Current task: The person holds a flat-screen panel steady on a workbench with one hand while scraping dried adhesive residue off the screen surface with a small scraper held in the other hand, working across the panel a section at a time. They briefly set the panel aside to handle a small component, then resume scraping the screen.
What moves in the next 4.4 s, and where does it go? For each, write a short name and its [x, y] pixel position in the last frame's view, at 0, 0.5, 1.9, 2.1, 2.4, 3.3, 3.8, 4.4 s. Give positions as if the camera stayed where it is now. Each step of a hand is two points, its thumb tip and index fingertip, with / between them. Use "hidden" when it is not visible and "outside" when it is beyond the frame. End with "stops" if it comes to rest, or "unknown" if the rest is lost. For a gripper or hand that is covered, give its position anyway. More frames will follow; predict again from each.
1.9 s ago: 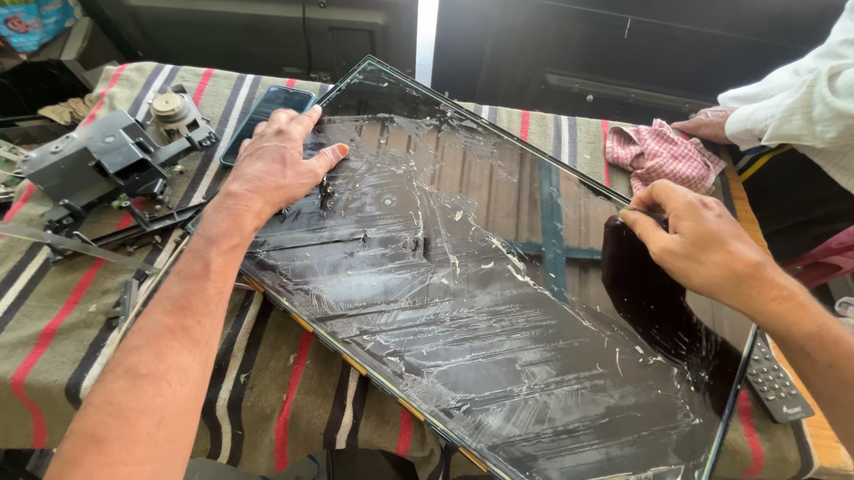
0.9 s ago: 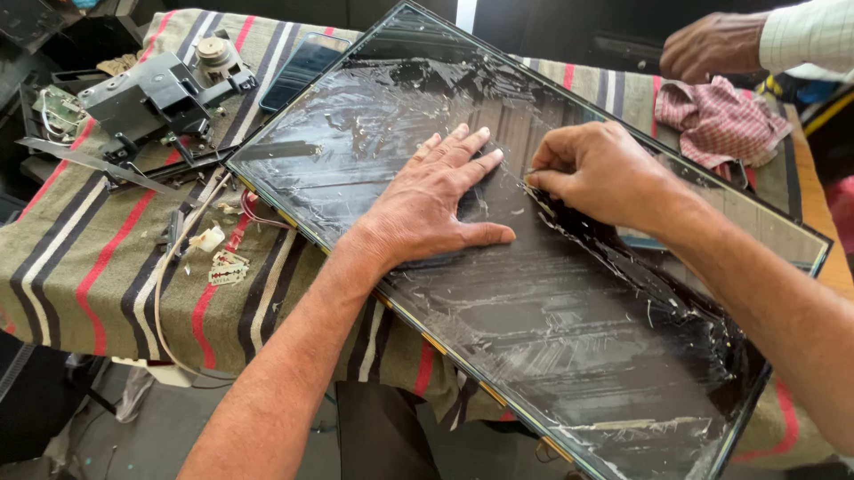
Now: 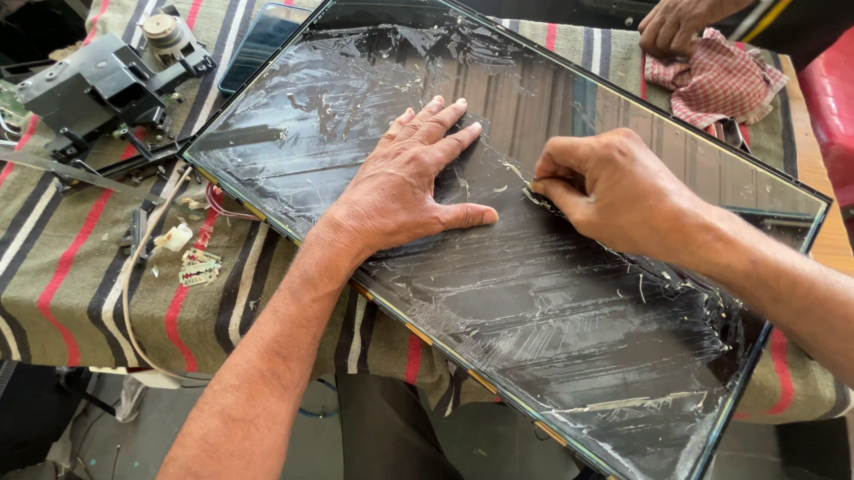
small razor blade scraper: [530, 188] [503, 154] [497, 149] [499, 153] [508, 167] [494, 151] [514, 178] [503, 152]
left hand: [493, 224]/[475, 126] [490, 221]/[473, 123] [485, 221]/[467, 120] [483, 219]/[465, 118] stops
right hand: [538, 188]/[545, 180] [512, 152]/[521, 145] [507, 150]/[514, 143] [506, 154]/[514, 148] [518, 171]/[528, 166] [501, 150]/[508, 144] [523, 177]/[527, 169] [510, 152]/[517, 145]

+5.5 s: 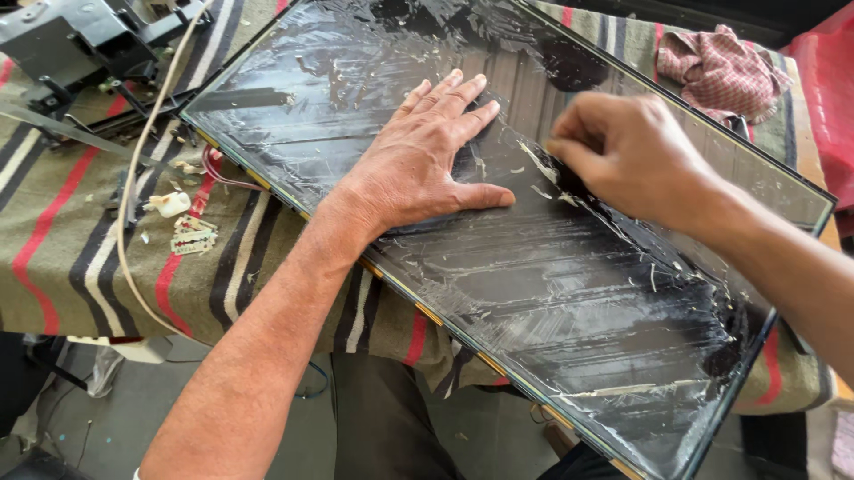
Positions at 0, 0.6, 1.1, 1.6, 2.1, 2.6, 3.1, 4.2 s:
small razor blade scraper: [547, 147] [547, 170] [574, 201] [532, 154] [571, 199] [589, 207] [611, 225] [624, 235]
right hand: [557, 148]/[566, 144] [553, 174]/[559, 165] [585, 206]/[591, 205] [543, 157]/[549, 148] [583, 206]/[587, 198] [601, 215]/[603, 207] [617, 233]/[620, 221] [635, 244]/[641, 231]

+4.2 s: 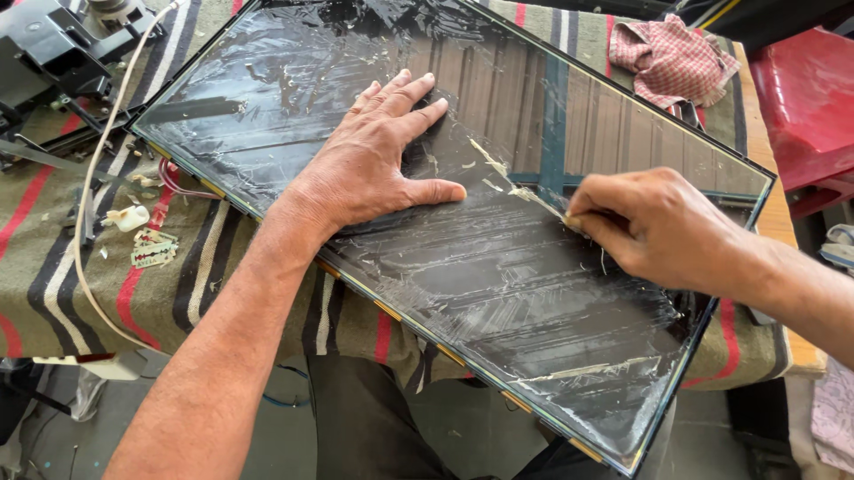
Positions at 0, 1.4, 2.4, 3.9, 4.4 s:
small razor blade scraper: [567, 219] [563, 209] [574, 230] [532, 186] [533, 197]
right hand: [578, 227]/[582, 214] [576, 216]/[578, 209] [586, 236]/[585, 226] [543, 188]/[550, 182] [543, 204]/[548, 195]

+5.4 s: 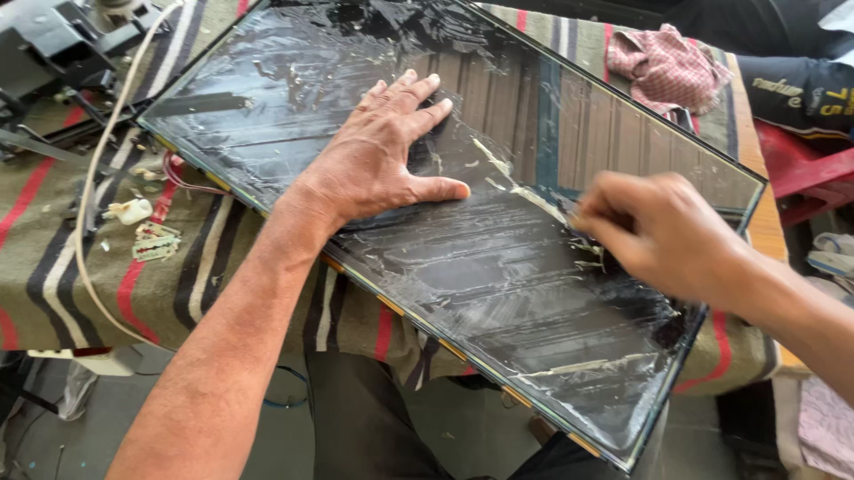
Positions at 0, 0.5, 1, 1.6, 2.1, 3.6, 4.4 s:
small razor blade scraper: [571, 219] [540, 201] [587, 242] [561, 181] [551, 174] [521, 197] [492, 162]
left hand: [465, 201]/[444, 102] [464, 199]/[445, 103] [464, 202]/[449, 107] [521, 207]/[519, 190] [519, 210]/[525, 203] [439, 177]/[419, 128] [440, 177]/[420, 128]
right hand: [577, 223]/[590, 220] [552, 209]/[554, 199] [594, 246]/[599, 233] [563, 191]/[573, 180] [561, 179]/[560, 176] [530, 199]/[543, 189] [496, 163]/[521, 162]

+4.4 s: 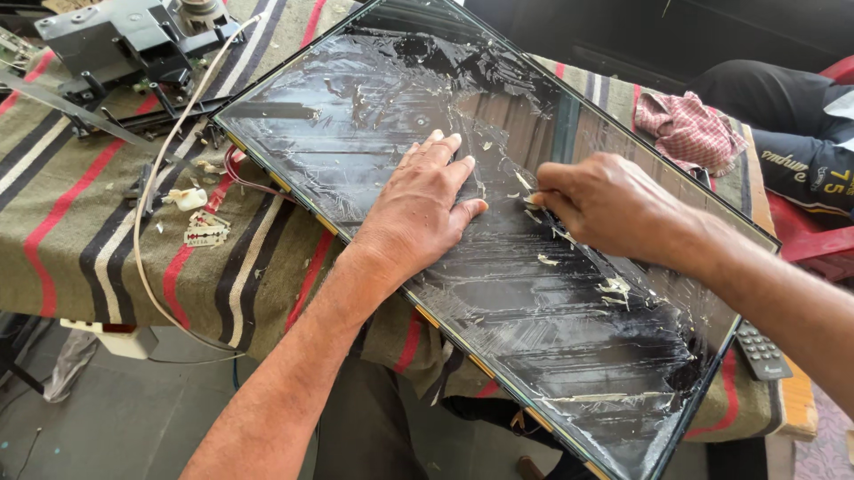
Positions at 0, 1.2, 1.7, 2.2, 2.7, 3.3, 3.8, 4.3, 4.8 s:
small razor blade scraper: [531, 199] [568, 194] [544, 181] [552, 178] [533, 176] [519, 155] [519, 172] [537, 202] [544, 193]
left hand: [481, 206]/[467, 160] [519, 196]/[534, 195] [503, 185]/[500, 188] [519, 175]/[519, 182] [497, 176]/[515, 169] [464, 150]/[454, 141] [459, 164]/[454, 150] stops
right hand: [535, 201]/[558, 203] [579, 201]/[584, 193] [551, 189]/[554, 182] [562, 184]/[571, 184] [538, 181]/[547, 176] [521, 149]/[536, 150] [520, 169]/[540, 173] [540, 202]/[560, 202] [550, 195]/[572, 202]

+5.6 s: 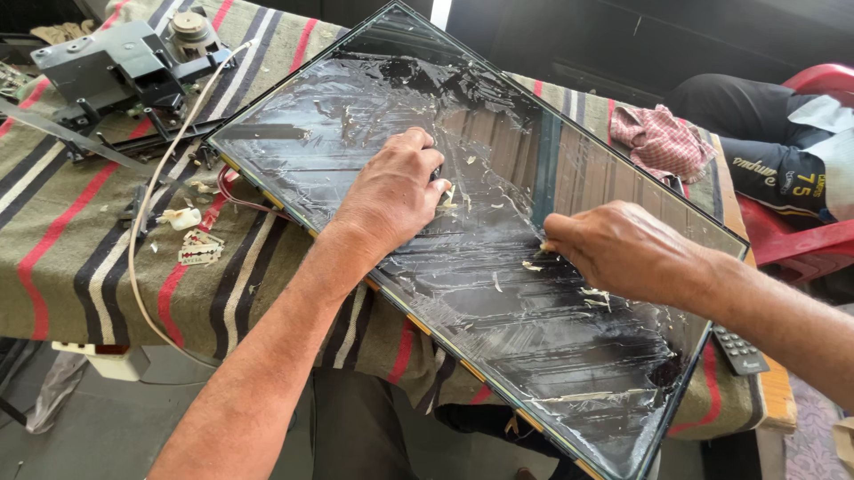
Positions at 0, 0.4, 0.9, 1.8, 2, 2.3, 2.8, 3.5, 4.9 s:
small razor blade scraper: [544, 244] [597, 291] [608, 253] [599, 235] [586, 223] [567, 201] [530, 152] [497, 151] [508, 150]
left hand: [446, 184]/[440, 165] [445, 184]/[439, 163] [465, 186]/[462, 166] [547, 202]/[536, 218] [517, 195]/[509, 198] [467, 180]/[471, 172] [425, 155]/[417, 129] [488, 142]/[477, 142] [429, 163]/[429, 104]
right hand: [548, 250]/[567, 240] [598, 300]/[615, 287] [619, 262]/[613, 247] [604, 229]/[585, 218] [603, 221]/[577, 207] [573, 210]/[562, 210] [530, 165]/[532, 173] [498, 172]/[499, 176] [513, 155]/[518, 153]

